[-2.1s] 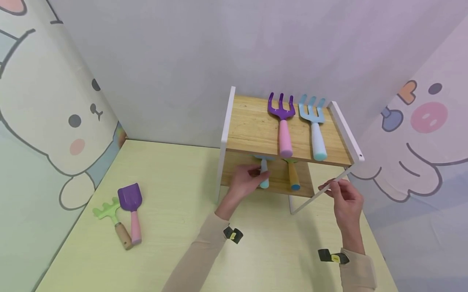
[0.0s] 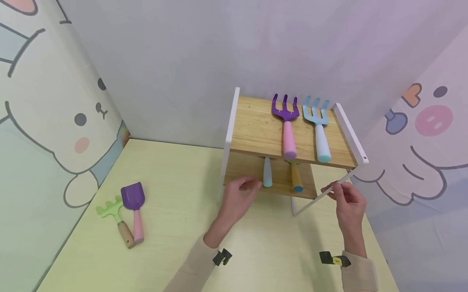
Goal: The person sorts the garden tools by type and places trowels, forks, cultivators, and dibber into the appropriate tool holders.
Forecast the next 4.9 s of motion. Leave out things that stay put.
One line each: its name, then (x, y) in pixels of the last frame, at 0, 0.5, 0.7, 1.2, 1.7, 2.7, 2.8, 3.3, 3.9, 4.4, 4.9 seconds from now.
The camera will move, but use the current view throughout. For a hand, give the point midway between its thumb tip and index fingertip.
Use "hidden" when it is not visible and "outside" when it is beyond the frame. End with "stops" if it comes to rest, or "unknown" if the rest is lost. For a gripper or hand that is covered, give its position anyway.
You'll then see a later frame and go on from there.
left hand: (260, 184) (253, 196) (249, 199) (234, 206) (216, 209) (184, 210) (181, 210) (162, 208) (141, 212) (133, 218) (136, 223)

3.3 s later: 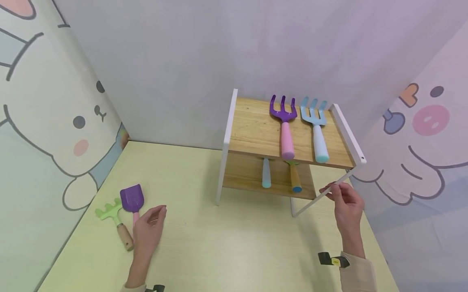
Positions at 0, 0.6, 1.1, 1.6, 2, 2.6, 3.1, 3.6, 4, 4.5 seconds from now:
purple trowel with pink handle: (135, 212) (135, 212) (136, 212) (137, 212) (139, 212) (145, 210) (150, 206) (156, 208) (164, 210) (178, 214)
left hand: (161, 210) (140, 214) (132, 220) (135, 225) (137, 225) (142, 223) (150, 223) (155, 226) (162, 229) (173, 233)

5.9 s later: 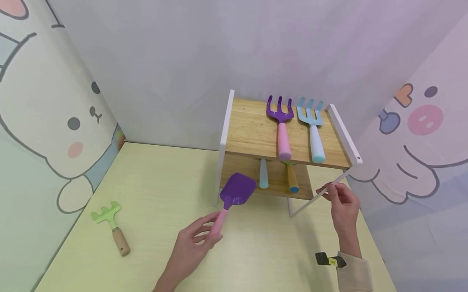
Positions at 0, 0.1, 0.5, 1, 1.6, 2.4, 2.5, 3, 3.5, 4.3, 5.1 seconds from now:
purple trowel with pink handle: (227, 207) (229, 204) (234, 193) (236, 181) (239, 170) (241, 161) stops
left hand: (219, 228) (223, 225) (229, 215) (234, 202) (239, 190) (244, 174) (244, 174) (244, 179) (243, 176) (244, 172) (251, 185)

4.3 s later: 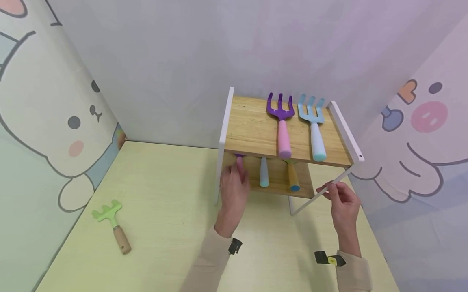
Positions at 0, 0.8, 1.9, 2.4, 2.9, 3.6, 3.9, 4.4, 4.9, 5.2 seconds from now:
left hand: (244, 170) (251, 183) (231, 203) (211, 209) (190, 212) (161, 216) (150, 220) (132, 223) (114, 229) (108, 231)

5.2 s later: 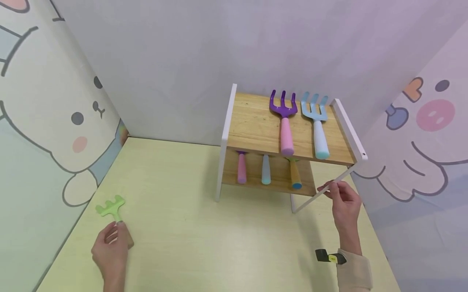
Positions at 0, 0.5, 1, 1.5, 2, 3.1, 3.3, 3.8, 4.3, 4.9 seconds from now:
green rake with wooden handle: (118, 219) (118, 219) (117, 220) (120, 219) (123, 215) (145, 208) (153, 208) (171, 209) (195, 210) (215, 201)
left hand: (111, 226) (111, 229) (115, 233) (120, 230) (125, 228) (146, 223) (153, 223) (170, 226) (193, 227) (212, 219)

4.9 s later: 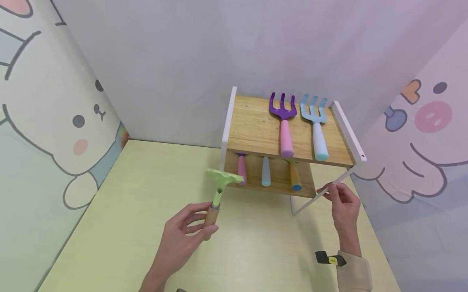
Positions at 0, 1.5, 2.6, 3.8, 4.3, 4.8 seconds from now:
green rake with wooden handle: (216, 203) (243, 147) (250, 125) (251, 116) stops
left hand: (213, 220) (241, 170) (256, 140) (255, 132) (258, 125) (261, 124)

